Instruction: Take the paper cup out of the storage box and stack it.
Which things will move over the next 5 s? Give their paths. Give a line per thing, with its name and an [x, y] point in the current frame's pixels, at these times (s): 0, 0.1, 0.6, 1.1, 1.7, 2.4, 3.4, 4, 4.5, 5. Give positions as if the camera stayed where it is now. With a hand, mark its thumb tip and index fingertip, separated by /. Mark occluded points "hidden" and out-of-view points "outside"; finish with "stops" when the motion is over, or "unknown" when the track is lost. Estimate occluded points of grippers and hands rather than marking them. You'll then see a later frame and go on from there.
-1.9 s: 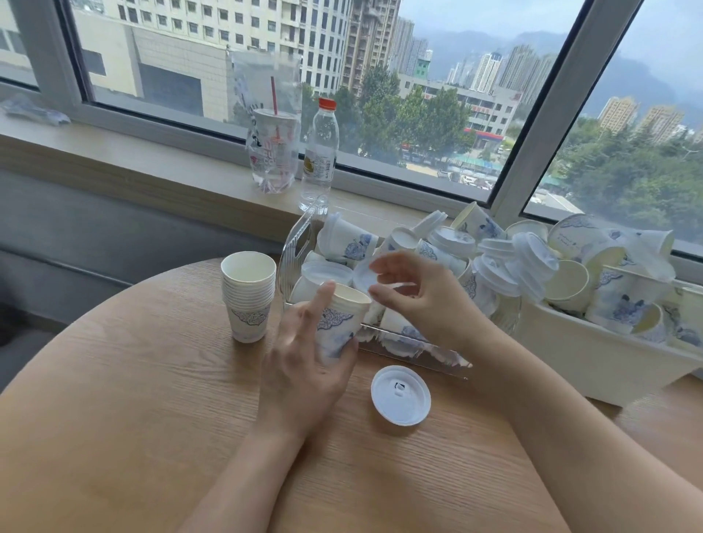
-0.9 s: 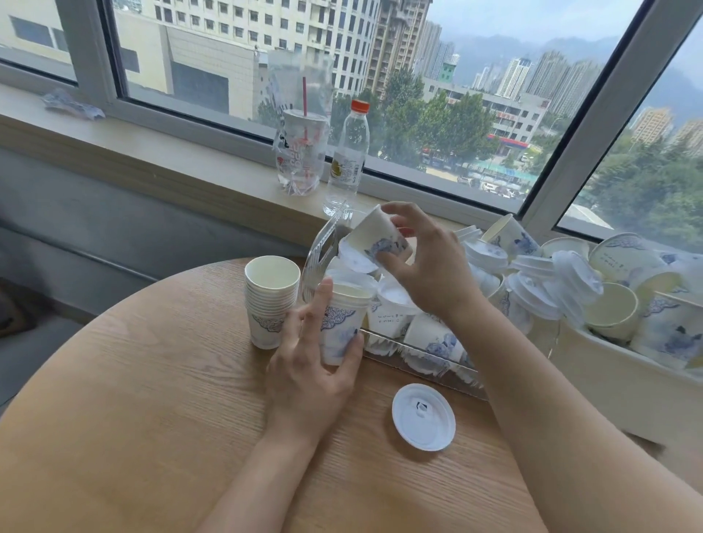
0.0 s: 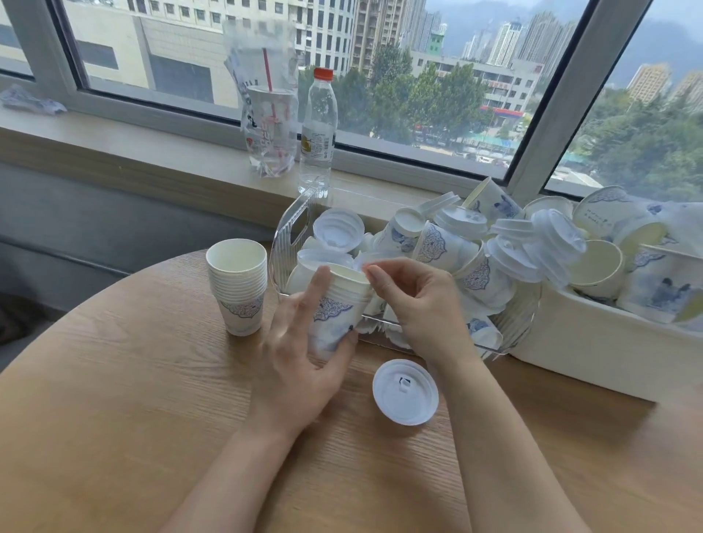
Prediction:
stack of small blue-patterned paper cups: [335, 314] [335, 316] [343, 316] [343, 317] [344, 319] [339, 321] [348, 326] stops
blue-patterned paper cup: [444, 248] [444, 248] [431, 256] [428, 254] [451, 238] [355, 258] hidden hidden hidden hidden
blue-patterned paper cup: [483, 280] [483, 280] [483, 280] [483, 280] [483, 280] [483, 280] [455, 276] [438, 276] [434, 249] [374, 269]
left hand: [351, 334]/[320, 267] [351, 334]/[318, 266] [354, 338]/[328, 271] [354, 338]/[330, 270] [354, 340]/[331, 271] [352, 342]/[323, 268] [360, 349]/[336, 274] stops
right hand: [371, 269]/[366, 270] [365, 275]/[366, 272] [425, 276]/[434, 225] [427, 277]/[432, 230] [433, 251]/[464, 216] [369, 264]/[376, 224] [427, 289]/[443, 236] [427, 282]/[436, 233] [422, 254]/[456, 207] [373, 282]/[386, 252]

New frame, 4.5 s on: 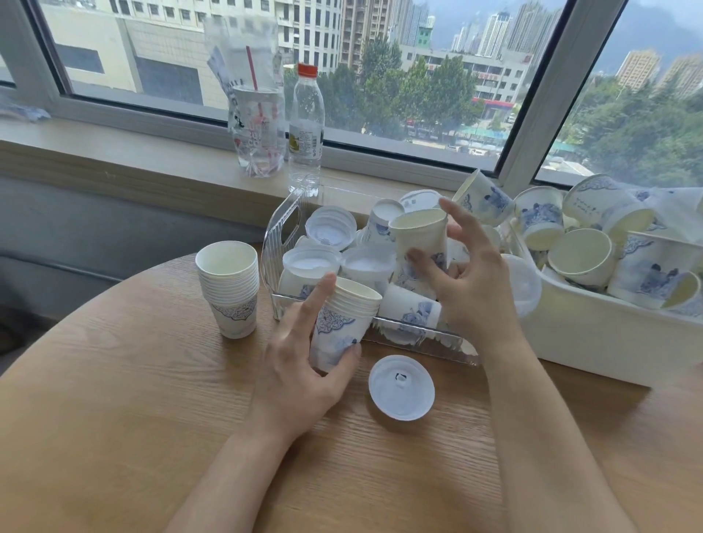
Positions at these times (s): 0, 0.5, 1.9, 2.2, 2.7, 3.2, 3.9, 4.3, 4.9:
blue-patterned paper cup: [421, 244] [359, 267] hidden hidden hidden hidden hidden hidden hidden
blue-patterned paper cup: [382, 222] [382, 222] [385, 223] [389, 207] [373, 243] [357, 262] hidden hidden hidden
right hand: [412, 249]/[444, 200] [364, 279]/[376, 248] [383, 221]/[394, 184] [391, 199]/[404, 170] [384, 269]/[393, 246] [381, 274]/[396, 244] [405, 292]/[400, 267] [407, 303]/[400, 274] [402, 301]/[402, 286]

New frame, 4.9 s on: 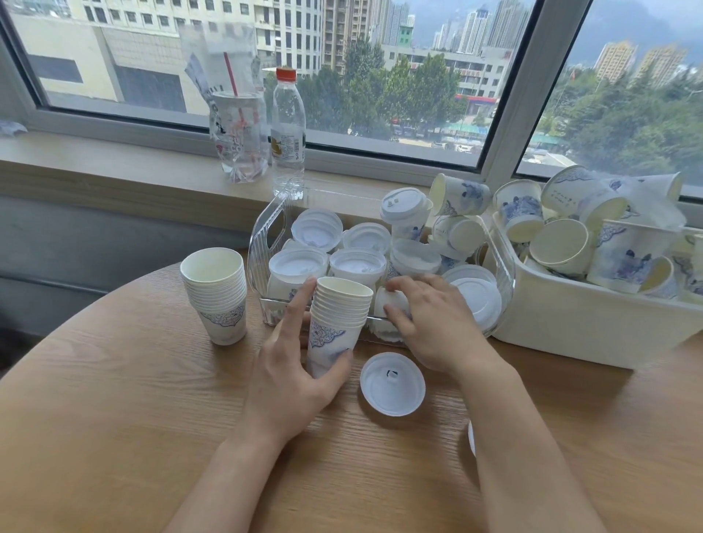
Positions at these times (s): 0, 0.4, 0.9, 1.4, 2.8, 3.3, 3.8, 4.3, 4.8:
stack of small blue-patterned paper cups: [336, 324] [336, 325] [340, 325] [340, 334] [316, 312] [317, 312] [318, 315] [339, 323] [331, 328]
blue-patterned paper cup: [393, 303] [392, 301] [405, 260] [348, 265] hidden hidden hidden hidden hidden
blue-patterned paper cup: hidden hidden hidden hidden [356, 291] [375, 293] [390, 289] [350, 252] [346, 273]
left hand: [351, 356]/[317, 279] [350, 358]/[316, 280] [351, 357]/[318, 279] [355, 363]/[318, 275] [331, 343]/[289, 267] [334, 344]/[293, 269] [333, 346]/[295, 268] [346, 359]/[312, 274] [344, 357]/[311, 274]
right hand: [389, 299]/[389, 284] [388, 299]/[386, 273] [404, 254]/[405, 222] [374, 253]/[364, 223] [376, 291]/[367, 281] [376, 304]/[385, 264] [403, 260]/[413, 253] [389, 247]/[386, 247] [377, 251]/[360, 248]

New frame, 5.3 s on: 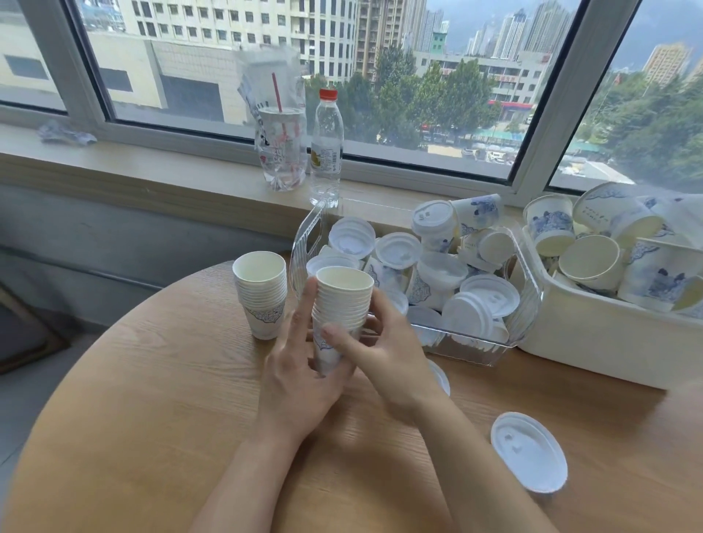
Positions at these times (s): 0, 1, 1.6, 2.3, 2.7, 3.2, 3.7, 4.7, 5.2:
stack of small blue-patterned paper cups: [341, 313] [283, 310] [270, 300] [260, 303] stops
stack of wide blue-patterned paper cups: [261, 293] [231, 306] [221, 318] [210, 322] stops
white plastic cup lid: [330, 263] [330, 263] [330, 263] [330, 263] [332, 269] [402, 271] hidden hidden hidden
blue-patterned paper cup: [324, 294] [324, 294] [324, 294] [324, 294] [324, 294] [324, 294] [329, 287] [336, 311] [332, 309]
blue-patterned paper cup: hidden hidden hidden hidden hidden [334, 263] [334, 263] [349, 267] [376, 251]
left hand: [353, 347]/[304, 276] [249, 336]/[198, 278] [242, 356]/[209, 314] [228, 355]/[174, 303] [321, 324]/[300, 277] [341, 326]/[321, 287] [341, 324]/[326, 288] [358, 318]/[328, 296] [358, 313]/[326, 290]
right hand: [326, 323]/[337, 292] [278, 349]/[295, 330] [262, 334]/[289, 335] [274, 340]/[291, 320] [351, 286]/[346, 267] [400, 293]/[402, 283] [342, 295]/[351, 272] [372, 271]/[357, 254] [378, 258]/[378, 258]

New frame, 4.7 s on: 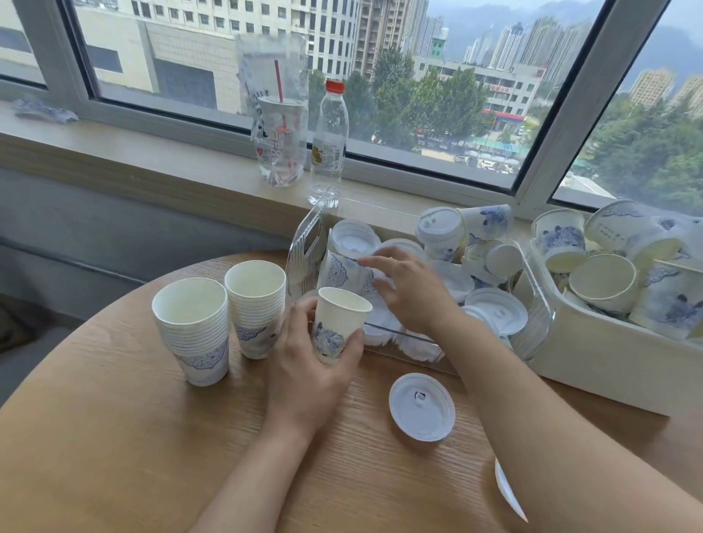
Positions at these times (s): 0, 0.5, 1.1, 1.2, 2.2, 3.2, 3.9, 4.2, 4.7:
blue-patterned paper cup: [337, 324] [334, 322] [339, 326] [340, 326] [327, 329] [350, 342] [373, 357] [379, 354] [352, 335]
blue-patterned paper cup: [349, 273] [379, 257] [359, 272] [357, 280] [334, 302] hidden hidden hidden hidden
blue-patterned paper cup: hidden [313, 280] [313, 280] [313, 280] [315, 279] [344, 267] [393, 306] [393, 317] hidden
left hand: [360, 331]/[327, 305] [360, 326]/[325, 298] [367, 327]/[325, 290] [369, 329]/[319, 279] [347, 329]/[316, 286] [377, 341]/[324, 273] [393, 364]/[361, 284] [396, 366]/[363, 285] [377, 338]/[337, 282]
right hand: [374, 278]/[358, 260] [381, 266]/[381, 265] [387, 263]/[384, 261] [383, 271]/[378, 275] [320, 287]/[315, 251] [376, 279]/[377, 277] [427, 292]/[406, 295] [415, 318]/[411, 299] [402, 277]/[406, 263]

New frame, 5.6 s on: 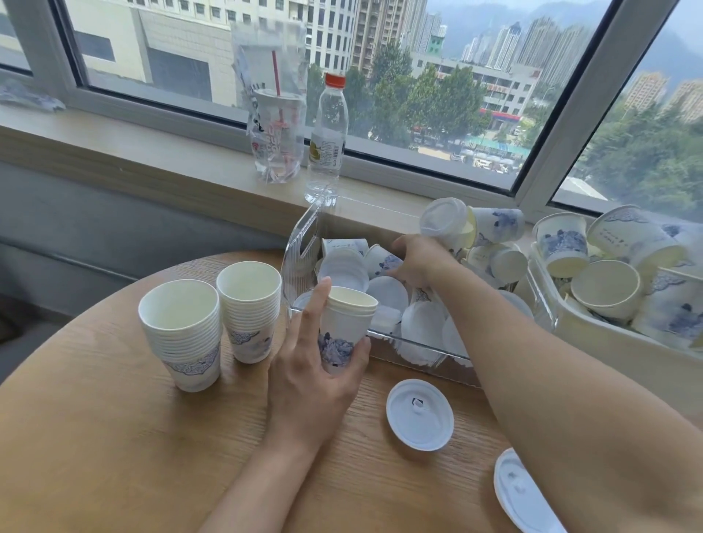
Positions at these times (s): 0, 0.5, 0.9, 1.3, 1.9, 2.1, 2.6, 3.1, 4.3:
blue-patterned paper cup: [344, 333] [343, 332] [347, 334] [341, 335] [339, 329] [337, 328] [340, 329] [338, 327] [362, 349]
blue-patterned paper cup: [383, 262] [393, 236] [355, 261] [349, 281] [346, 294] hidden hidden hidden hidden
blue-patterned paper cup: [345, 248] [345, 248] [345, 248] [345, 248] [345, 248] [350, 252] [344, 256] [350, 246] [362, 276]
left hand: [366, 339]/[324, 281] [366, 336]/[319, 281] [368, 341]/[325, 284] [366, 334]/[312, 270] [362, 336]/[318, 279] [362, 333]/[311, 273] [363, 333]/[315, 273] [363, 333]/[316, 275] [393, 358]/[337, 277]
right hand: [381, 275]/[393, 251] [387, 242]/[410, 223] [365, 280]/[373, 229] [389, 264]/[370, 261] [372, 258]/[376, 233] [364, 263]/[364, 231] [370, 264]/[367, 233] [361, 261]/[366, 235] [376, 306]/[380, 235]

